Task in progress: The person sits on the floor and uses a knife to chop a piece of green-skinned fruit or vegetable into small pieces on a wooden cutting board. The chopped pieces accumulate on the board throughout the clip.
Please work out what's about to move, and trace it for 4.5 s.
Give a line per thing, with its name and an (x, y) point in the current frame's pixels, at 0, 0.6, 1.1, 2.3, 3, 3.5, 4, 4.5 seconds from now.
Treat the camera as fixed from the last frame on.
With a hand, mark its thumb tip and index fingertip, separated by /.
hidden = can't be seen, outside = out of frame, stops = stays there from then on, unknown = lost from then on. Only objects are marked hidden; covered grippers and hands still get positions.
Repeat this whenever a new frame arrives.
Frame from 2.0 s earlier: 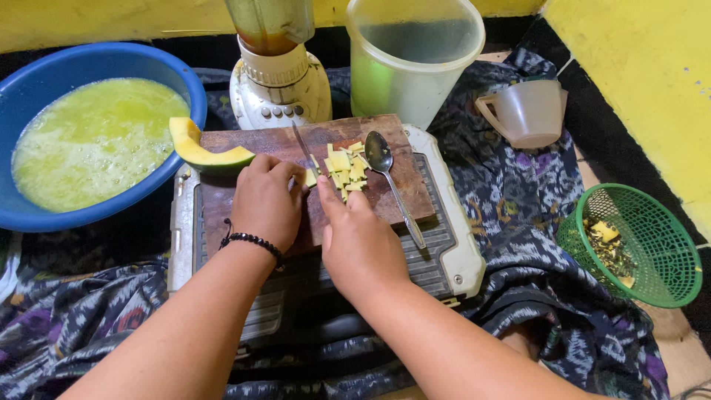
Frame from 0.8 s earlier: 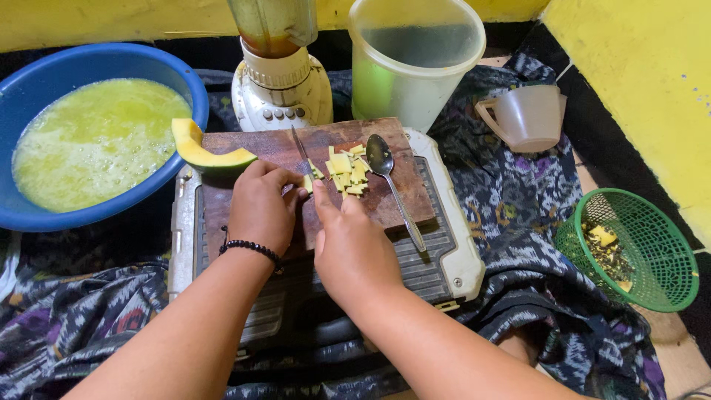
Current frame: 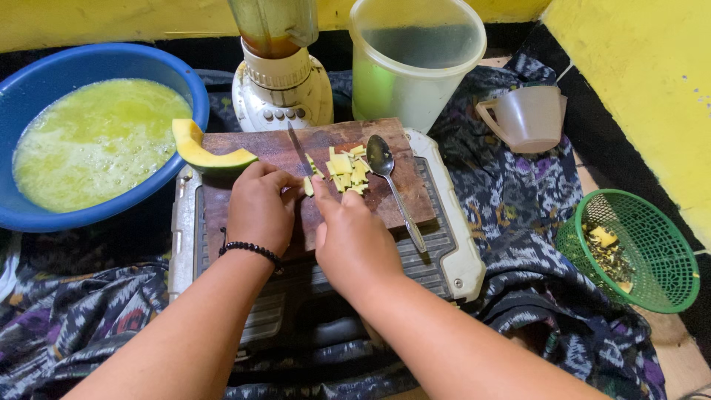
kitchen knife: (303, 158) (301, 158) (301, 161) (374, 143) (361, 143) (312, 185) (325, 167) (313, 165)
small yellow fruit slice: hidden hidden hidden hidden hidden (301, 154) (320, 194) (314, 186)
left hand: (296, 189)/(297, 183) (294, 192)/(295, 184) (295, 193)/(296, 184) (336, 168)/(338, 146) (320, 145)/(327, 138) (291, 149)/(297, 141) (314, 207)/(304, 198) (311, 194)/(305, 181)
right hand: (327, 227)/(317, 183) (324, 228)/(314, 183) (321, 234)/(315, 185) (388, 194)/(385, 141) (376, 198)/(374, 144) (332, 236)/(319, 192) (346, 219)/(334, 175) (338, 221)/(326, 182)

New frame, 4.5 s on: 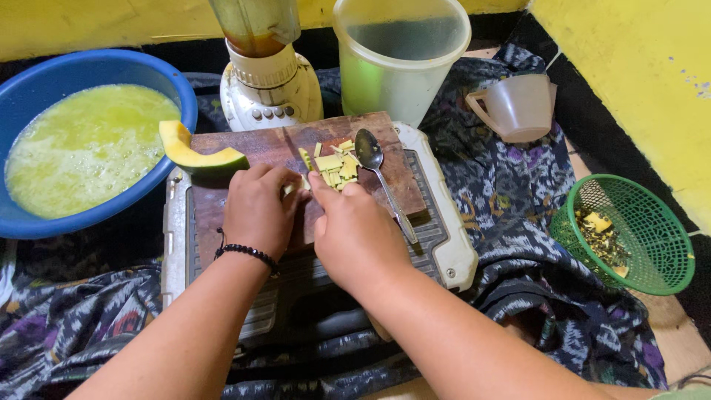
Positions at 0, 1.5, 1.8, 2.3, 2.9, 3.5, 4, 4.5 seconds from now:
kitchen knife: (299, 162) (288, 161) (286, 161) (284, 164) (283, 166) stops
small yellow fruit slice: (303, 184) (295, 189) (294, 189) (295, 191) (294, 193) (292, 194) (292, 196) hidden
left hand: (300, 192)/(294, 180) (288, 199)/(281, 188) (290, 199)/(283, 188) (290, 199)/(282, 189) (286, 201)/(282, 191) stops
right hand: (327, 218)/(313, 179) (315, 230)/(304, 184) (312, 228)/(301, 182) (310, 236)/(301, 187) (307, 236)/(301, 188) stops

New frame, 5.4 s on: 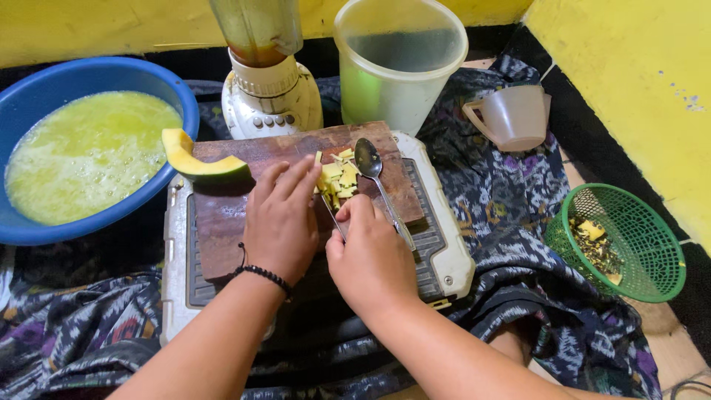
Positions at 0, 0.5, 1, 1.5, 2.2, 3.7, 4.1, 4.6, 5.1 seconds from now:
kitchen knife: (325, 204) (312, 184) (318, 172) (357, 159) (357, 154) (321, 173) (331, 174) (337, 168) (309, 180)
small yellow fruit slice: hidden hidden hidden hidden hidden (293, 185) (298, 176) (314, 159) (290, 190)
left hand: (308, 206)/(315, 166) (318, 215)/(323, 177) (325, 212)/(331, 154) (336, 191)/(335, 188) (332, 181)/(331, 176) (289, 206)/(291, 207) (302, 200)/(308, 192) (307, 194)/(321, 178) (284, 201)/(292, 185)
right hand: (334, 233)/(347, 215) (334, 232)/(345, 214) (341, 220)/(351, 205) (367, 205)/(378, 186) (366, 200)/(378, 183) (338, 219)/(349, 200) (345, 217)/(356, 199) (352, 210)/(362, 193) (325, 228)/(334, 211)

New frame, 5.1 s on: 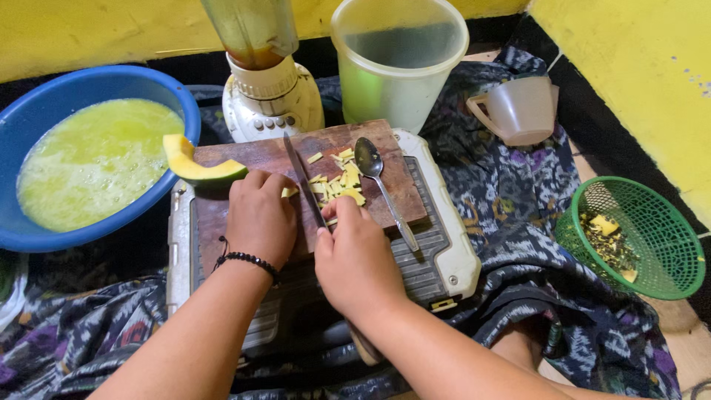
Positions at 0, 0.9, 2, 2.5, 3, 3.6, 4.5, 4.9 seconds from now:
kitchen knife: (304, 182) (322, 184) (306, 176) (297, 171) (292, 172) (292, 173) (285, 164) (287, 171)
small yellow fruit slice: (289, 192) (298, 189) (306, 192) (302, 194) (299, 195) stops
right hand: (322, 229)/(331, 212) (341, 228)/(346, 203) (334, 218)/(324, 191) (324, 222)/(316, 195) (318, 227)/(309, 199) (318, 229)/(310, 200) (311, 212)/(304, 186) (313, 227)/(305, 199)

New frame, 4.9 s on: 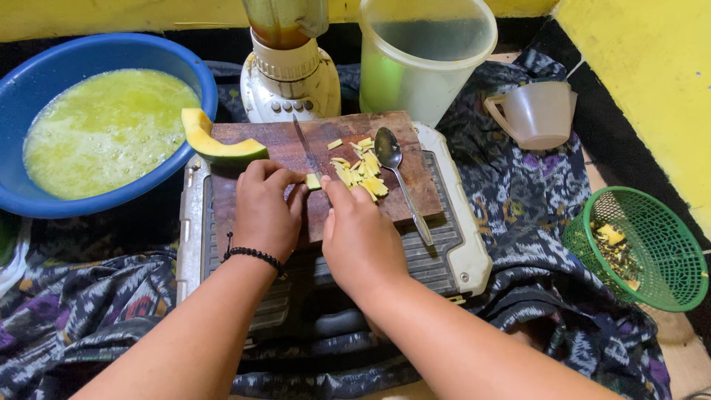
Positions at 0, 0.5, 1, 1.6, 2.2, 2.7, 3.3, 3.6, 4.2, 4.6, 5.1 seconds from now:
kitchen knife: (310, 154) (309, 156) (309, 159) (307, 157) (307, 157) (305, 157) (339, 171) (342, 165) (332, 158) (351, 157) (336, 171)
left hand: (303, 189)/(300, 178) (304, 189)/(301, 178) (304, 189)/(301, 180) (304, 191)/(301, 181) (308, 191)/(303, 178) (307, 192)/(304, 177) (323, 186)/(327, 179) (333, 152)/(323, 162) (325, 147)/(319, 166) (321, 141)/(318, 149) (251, 170)/(265, 148)
right hand: (332, 213)/(326, 184) (327, 215)/(323, 187) (327, 221)/(324, 191) (323, 220)/(319, 188) (329, 218)/(324, 187) (323, 222)/(321, 189) (359, 219)/(364, 179) (363, 221)/(361, 173) (362, 223)/(351, 174) (368, 218)/(366, 176) (355, 222)/(352, 186)

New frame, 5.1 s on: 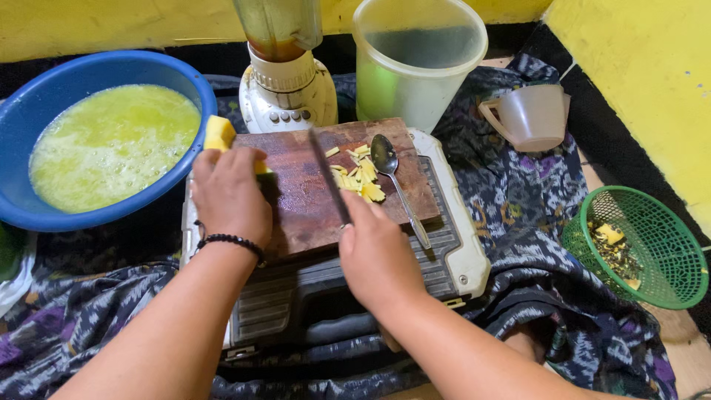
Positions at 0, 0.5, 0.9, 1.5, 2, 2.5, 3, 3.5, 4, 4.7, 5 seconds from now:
kitchen knife: (329, 178) (312, 156) (297, 156) (285, 156) (290, 151) (276, 158) (282, 172) (285, 172) (317, 135) (302, 155) (297, 155)
curved green-skinned yellow fruit wedge: (224, 153) (272, 164) (267, 161) (267, 163) (259, 166) (255, 165) (242, 163) (200, 186) (189, 194) stops
green-skinned yellow fruit chunk: hidden hidden hidden hidden hidden (302, 161) (302, 161) (302, 161) (303, 159) (283, 167) (282, 167)
left hand: (247, 179)/(261, 158) (283, 189)/(282, 156) (278, 185)/(280, 162) (282, 183)/(275, 159) (280, 184)/(275, 164) (274, 183)/(269, 159) (268, 186)/(270, 163) (215, 203)/(197, 191) (294, 170)/(284, 142) (263, 180)/(282, 159) (275, 178)/(271, 156)
right hand: (349, 228)/(345, 192) (336, 215)/(327, 170) (324, 221)/(314, 173) (311, 230)/(303, 181) (316, 222)/(307, 173) (300, 232)/(292, 183) (307, 230)/(295, 190) (308, 231)/(298, 192) (332, 201)/(328, 151) (327, 219)/(317, 174) (322, 225)/(313, 176)

